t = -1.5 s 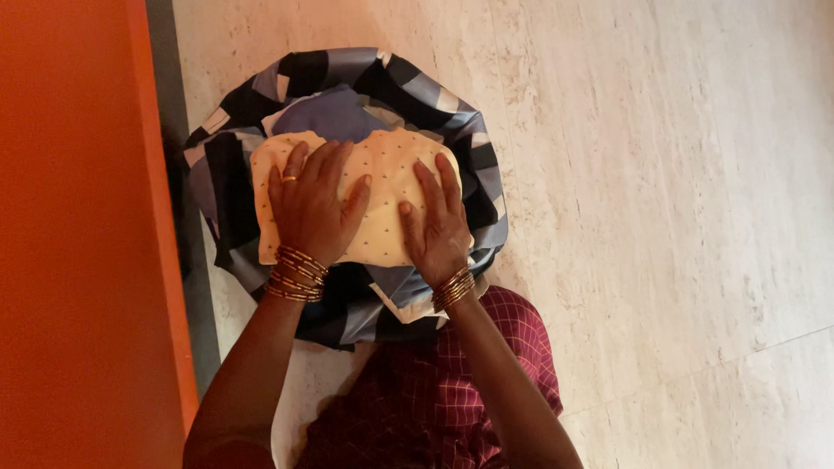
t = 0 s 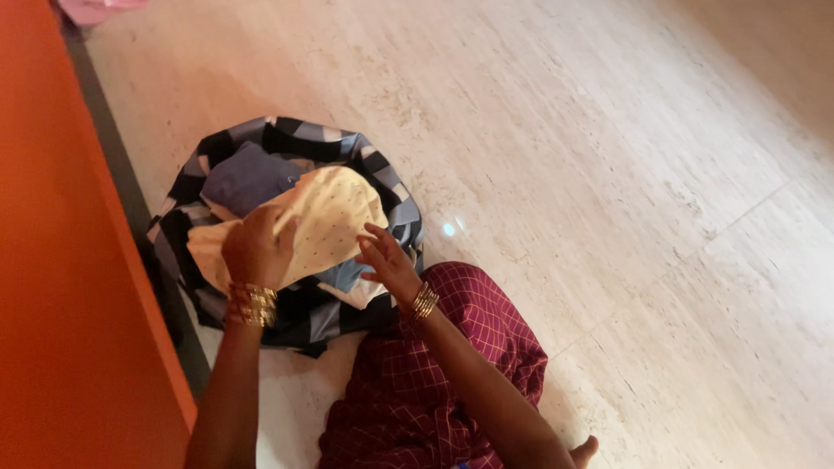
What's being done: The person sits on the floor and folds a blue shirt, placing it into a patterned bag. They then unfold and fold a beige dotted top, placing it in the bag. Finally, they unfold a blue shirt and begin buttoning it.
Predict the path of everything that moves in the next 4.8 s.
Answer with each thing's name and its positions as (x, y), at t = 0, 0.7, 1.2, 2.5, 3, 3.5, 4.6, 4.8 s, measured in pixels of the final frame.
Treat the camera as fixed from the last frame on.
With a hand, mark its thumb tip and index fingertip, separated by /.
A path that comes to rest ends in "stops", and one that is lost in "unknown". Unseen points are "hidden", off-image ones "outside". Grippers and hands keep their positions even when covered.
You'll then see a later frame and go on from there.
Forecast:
beige dotted top: (310, 224) outside hidden outside outside (675, 346) outside outside
left hand: (297, 219)/(282, 214) (646, 443)/(655, 409) outside/(775, 434) (797, 379)/(821, 380) (666, 249)/(665, 235) (513, 303)/(505, 291) (661, 431)/(655, 439) outside
right hand: (366, 243)/(367, 225) outside outside outside (819, 375)/outside (622, 421)/(628, 417) outside outside

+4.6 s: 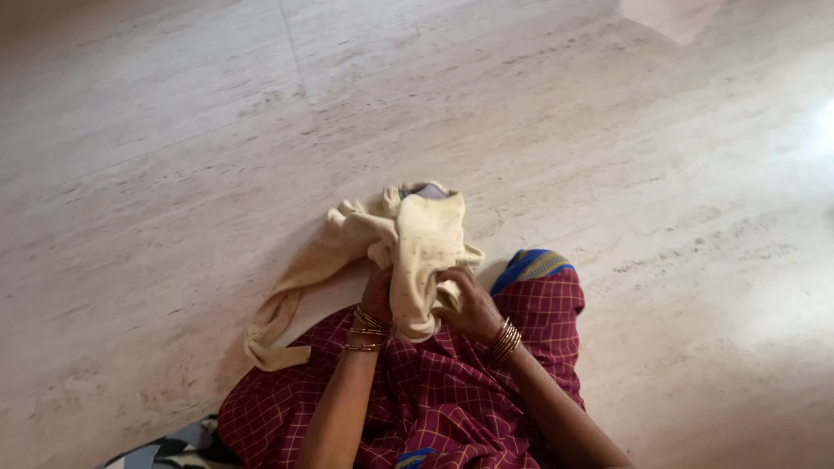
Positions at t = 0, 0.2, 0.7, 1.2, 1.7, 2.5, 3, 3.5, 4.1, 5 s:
beige dotted top: (410, 248) (505, 276) outside (647, 276) (683, 257) (659, 264) hidden hidden (655, 291) (655, 291)
blue button-up shirt: outside outside outside outside outside outside outside outside (216, 309) (332, 205)
left hand: (403, 260)/(414, 262) (492, 272)/(500, 270) (761, 275)/(776, 248) (525, 267)/(505, 256) (642, 263)/(640, 262) (583, 299)/(587, 284) (294, 347)/(294, 334) outside (216, 401)/(196, 370) (287, 229)/(283, 199)
right hand: (432, 311)/(436, 277) (490, 287)/(513, 250) (678, 308)/(715, 289) (638, 321)/(654, 304) (638, 299)/(661, 284) (618, 294)/(640, 273) (310, 362)/(294, 348) outside (231, 313)/(231, 295) (382, 159)/(360, 81)

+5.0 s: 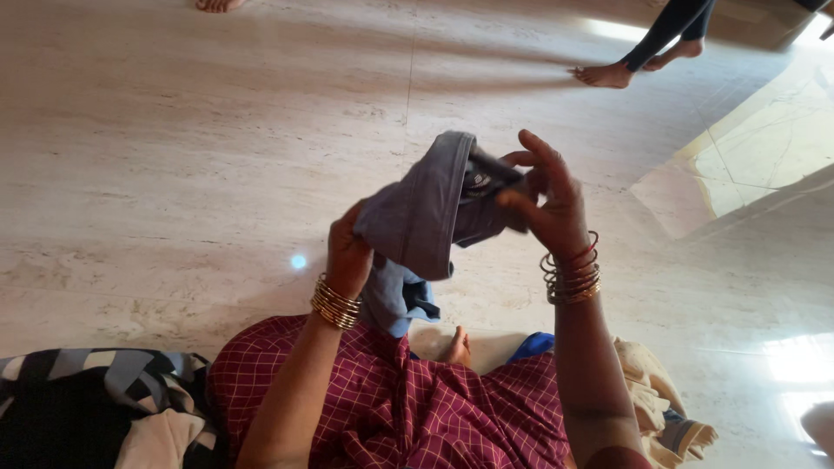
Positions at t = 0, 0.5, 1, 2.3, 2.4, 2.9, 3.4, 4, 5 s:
blue button-up shirt: (424, 221) (426, 234) (435, 203) (420, 238) (418, 233) (418, 230) (408, 232) (414, 236) (410, 240)
left hand: (389, 223)/(397, 201) (338, 190)/(342, 171) unknown
right hand: (496, 201)/(512, 145) (529, 232)/(527, 218) (535, 61)/(560, 22) (427, 315)/(428, 308) (423, 328)/(423, 319) (413, 343)/(411, 336) (415, 351)/(415, 350) (416, 316)/(413, 313) (412, 319)/(413, 316)

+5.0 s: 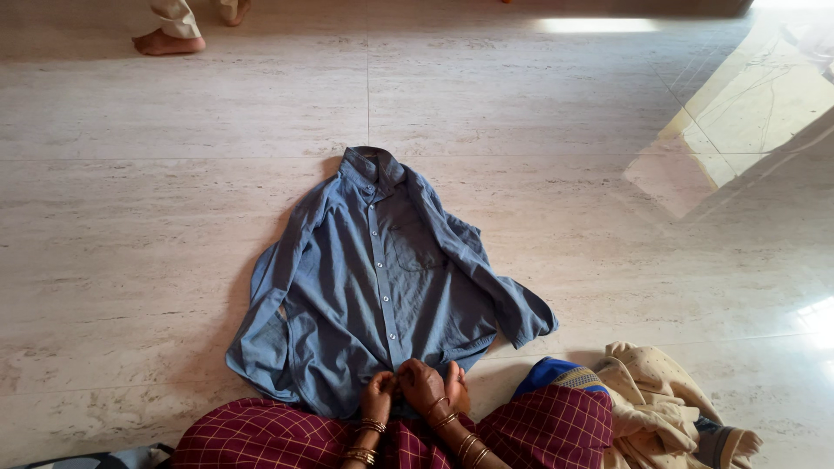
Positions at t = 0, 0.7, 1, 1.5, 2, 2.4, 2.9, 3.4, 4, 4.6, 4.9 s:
blue button-up shirt: (384, 287) (383, 289) (383, 289) (384, 289) (385, 287) (385, 300) stops
right hand: (402, 374)/(403, 370) (399, 377)/(405, 374) (401, 379)/(407, 377) (400, 381)/(404, 375) (404, 392)/(409, 384) (397, 416)/(405, 412) (401, 378)/(398, 373) (398, 383)/(400, 374) (398, 383)/(404, 377) stops

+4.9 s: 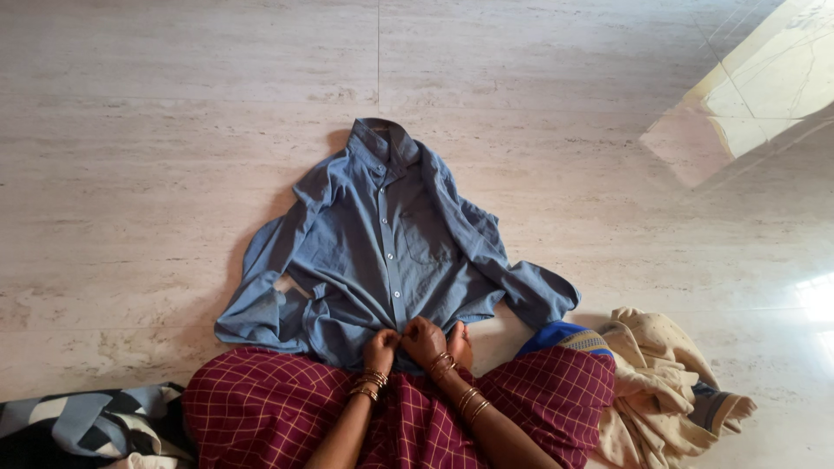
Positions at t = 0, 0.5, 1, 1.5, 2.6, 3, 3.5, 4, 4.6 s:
left hand: (401, 332)/(399, 330) (409, 320)/(407, 321) (409, 319)/(409, 318) (410, 304)/(401, 306) (402, 326)/(404, 327) (402, 331)/(402, 329) (399, 313)/(398, 310) (395, 290)/(384, 291) (394, 291)/(394, 292)
right hand: (403, 335)/(410, 329) (417, 315)/(418, 306) (415, 329)/(420, 310) (420, 354)/(421, 349) (411, 327)/(415, 324) (408, 334)/(413, 328) (406, 344)/(411, 332) (402, 355)/(408, 351) (396, 291)/(396, 286)

